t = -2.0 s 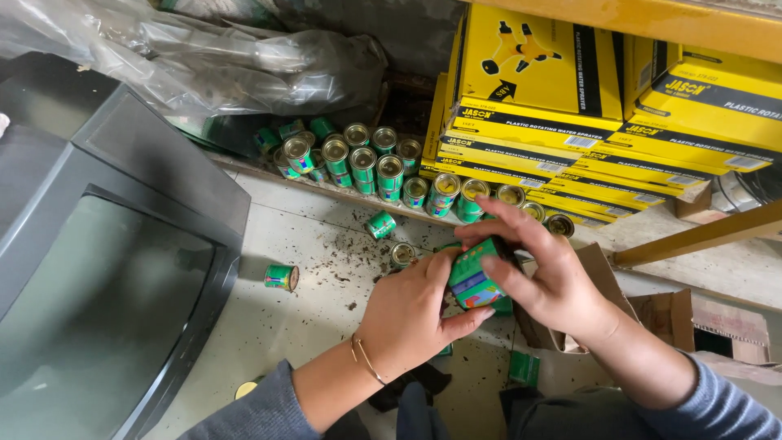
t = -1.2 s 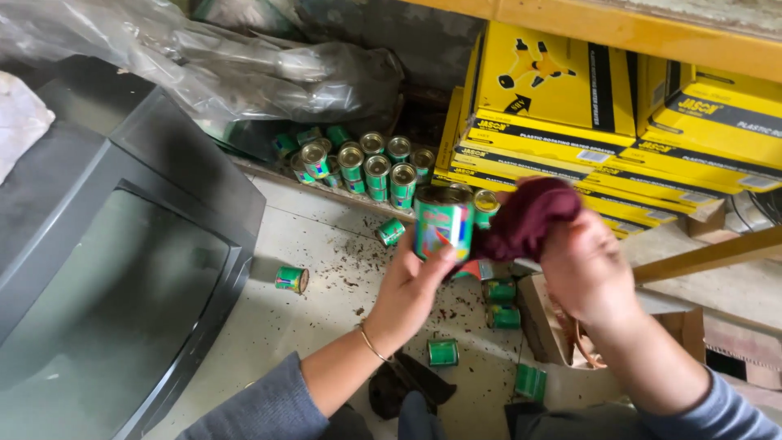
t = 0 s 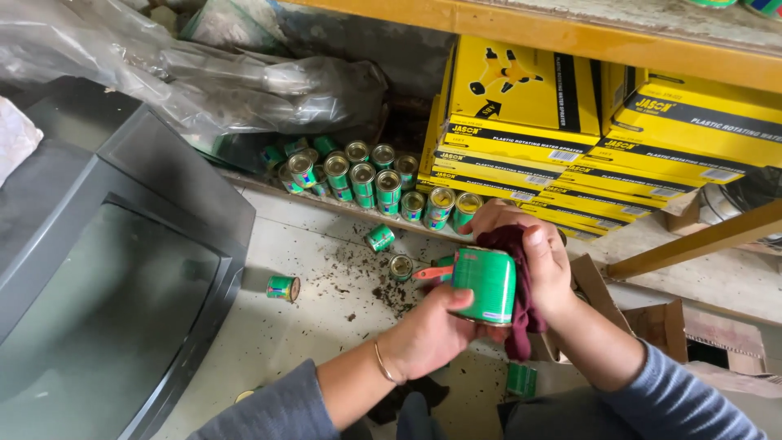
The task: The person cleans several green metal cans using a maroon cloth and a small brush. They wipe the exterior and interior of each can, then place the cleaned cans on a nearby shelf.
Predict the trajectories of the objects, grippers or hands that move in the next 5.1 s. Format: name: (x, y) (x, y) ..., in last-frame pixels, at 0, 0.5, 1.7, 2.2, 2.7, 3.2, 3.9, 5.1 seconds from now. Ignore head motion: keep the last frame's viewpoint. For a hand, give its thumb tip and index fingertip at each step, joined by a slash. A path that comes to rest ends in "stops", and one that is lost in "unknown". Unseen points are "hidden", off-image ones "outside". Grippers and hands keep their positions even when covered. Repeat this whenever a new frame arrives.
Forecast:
green metal can: (484, 286) (477, 304) (437, 253) (450, 255) (452, 256) (477, 239) (471, 244) (492, 243)
maroon cloth: (520, 284) (513, 299) hidden (421, 228) (421, 228) (436, 283) (438, 263) (418, 276)
left hand: (482, 297)/(509, 288) (479, 322)/(491, 334) (441, 266)/(425, 229) (460, 277)/(429, 255) (462, 279)/(429, 255) (457, 283)/(443, 234) (465, 296)/(470, 299) (427, 260)/(435, 247)
right hand: (529, 232)/(481, 251) (543, 243)/(485, 275) (480, 256)/(479, 200) (473, 270)/(448, 204) (489, 271)/(457, 203) (501, 251)/(469, 188) (495, 250)/(470, 206) (523, 245)/(482, 200)

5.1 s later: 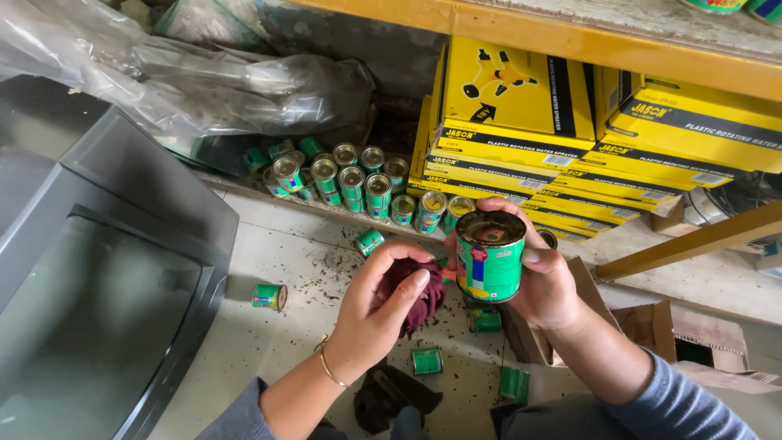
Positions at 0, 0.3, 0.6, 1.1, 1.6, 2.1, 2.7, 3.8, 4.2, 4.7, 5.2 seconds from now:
green metal can: (490, 255) (489, 251) (492, 248) (480, 244) (499, 253) (487, 248) (473, 240) (477, 248) (485, 246) (489, 248) (481, 249)
maroon cloth: (413, 291) (413, 297) (423, 294) (444, 273) (453, 280) (440, 284) (439, 278) (450, 308) (433, 296) (419, 290) (433, 298)
left hand: (423, 275)/(430, 260) (422, 277)/(429, 260) (429, 282)/(436, 264) (469, 310)/(515, 293) (450, 301)/(451, 241) (450, 284)/(421, 212) (475, 311)/(497, 307) (453, 308)/(472, 299) (425, 286)/(440, 257) (414, 282)/(428, 252) (433, 297)/(443, 263)
right hand: (523, 258)/(479, 210) (521, 248)/(477, 205) (527, 242)/(479, 203) (520, 251)/(469, 202) (528, 269)/(468, 223) (524, 252)/(458, 202) (506, 248)/(469, 227) (514, 255)/(446, 241) (528, 239)/(454, 223) (533, 237)/(463, 218) (522, 236)/(457, 219)

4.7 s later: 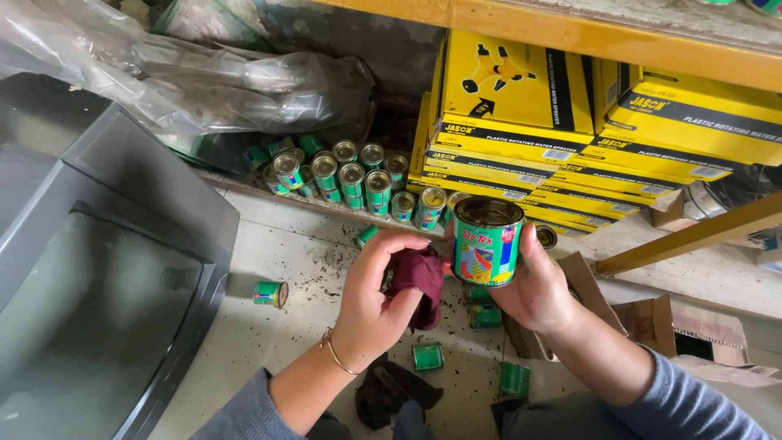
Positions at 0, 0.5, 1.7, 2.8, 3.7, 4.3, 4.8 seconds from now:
green metal can: (486, 242) (479, 243) (547, 251) outside outside outside outside
maroon cloth: (417, 284) (431, 291) (440, 295) (756, 335) (761, 352) (735, 348) (672, 336)
left hand: (412, 275)/(425, 246) (431, 291)/(441, 256) (425, 290)/(439, 254) (722, 302)/(739, 283) (776, 333)/(768, 286) (743, 326)/(745, 286) (685, 316)/(682, 276)
right hand: (530, 230)/(461, 212) (520, 230)/(455, 214) (573, 261)/(519, 226) outside outside outside outside

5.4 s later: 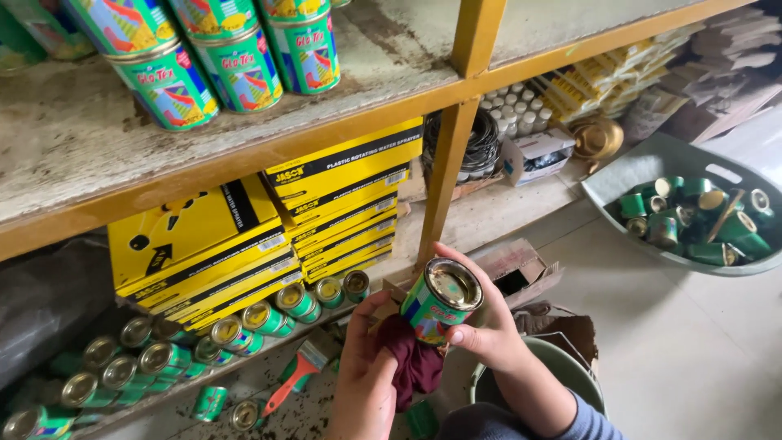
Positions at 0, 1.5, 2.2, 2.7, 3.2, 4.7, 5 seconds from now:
green metal can: (440, 301) outside hidden hidden hidden hidden hidden
maroon cloth: (409, 357) (546, 303) (205, 431) outside (189, 428) (240, 397) (296, 371)
left hand: (404, 334)/(393, 295) (543, 319)/(538, 271) (185, 428)/(192, 397) outside outside outside outside
right hand: (454, 334)/(441, 249) outside (319, 402)/(306, 392) (206, 432)/(224, 404) (196, 422)/(193, 434) (241, 410)/(234, 400) (295, 389)/(292, 381)

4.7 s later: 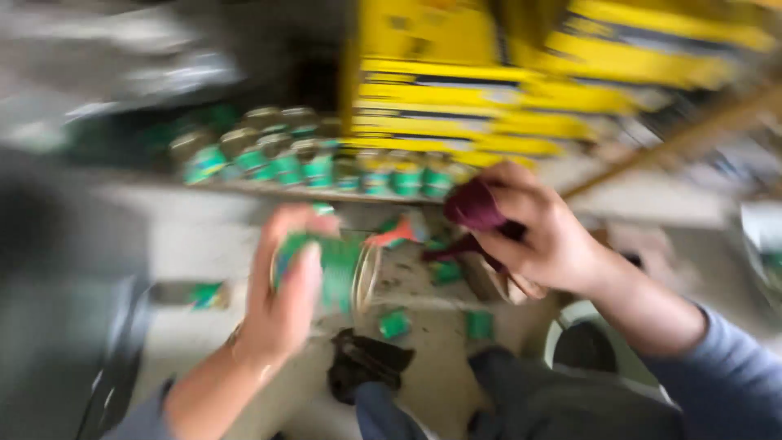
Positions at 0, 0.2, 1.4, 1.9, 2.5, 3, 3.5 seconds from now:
maroon cloth: (477, 214) (541, 219) (517, 216) (518, 210) (446, 283) (501, 224) (524, 242)
green metal can: (325, 274) (383, 230) (438, 231) (465, 228) (433, 215) (465, 232) (469, 233)
left hand: (363, 326)/(362, 273) (345, 213)/(366, 191) (402, 222)/(461, 216) (431, 233)/(480, 214) (409, 234)/(440, 208) (474, 258)/(444, 222) (483, 260)/(458, 214)
right hand: (474, 226)/(467, 214) (532, 233)/(530, 226) (505, 228)/(500, 202) (501, 232)/(501, 190) (476, 278)/(461, 267) (514, 246)/(502, 212) (546, 253)/(499, 239)

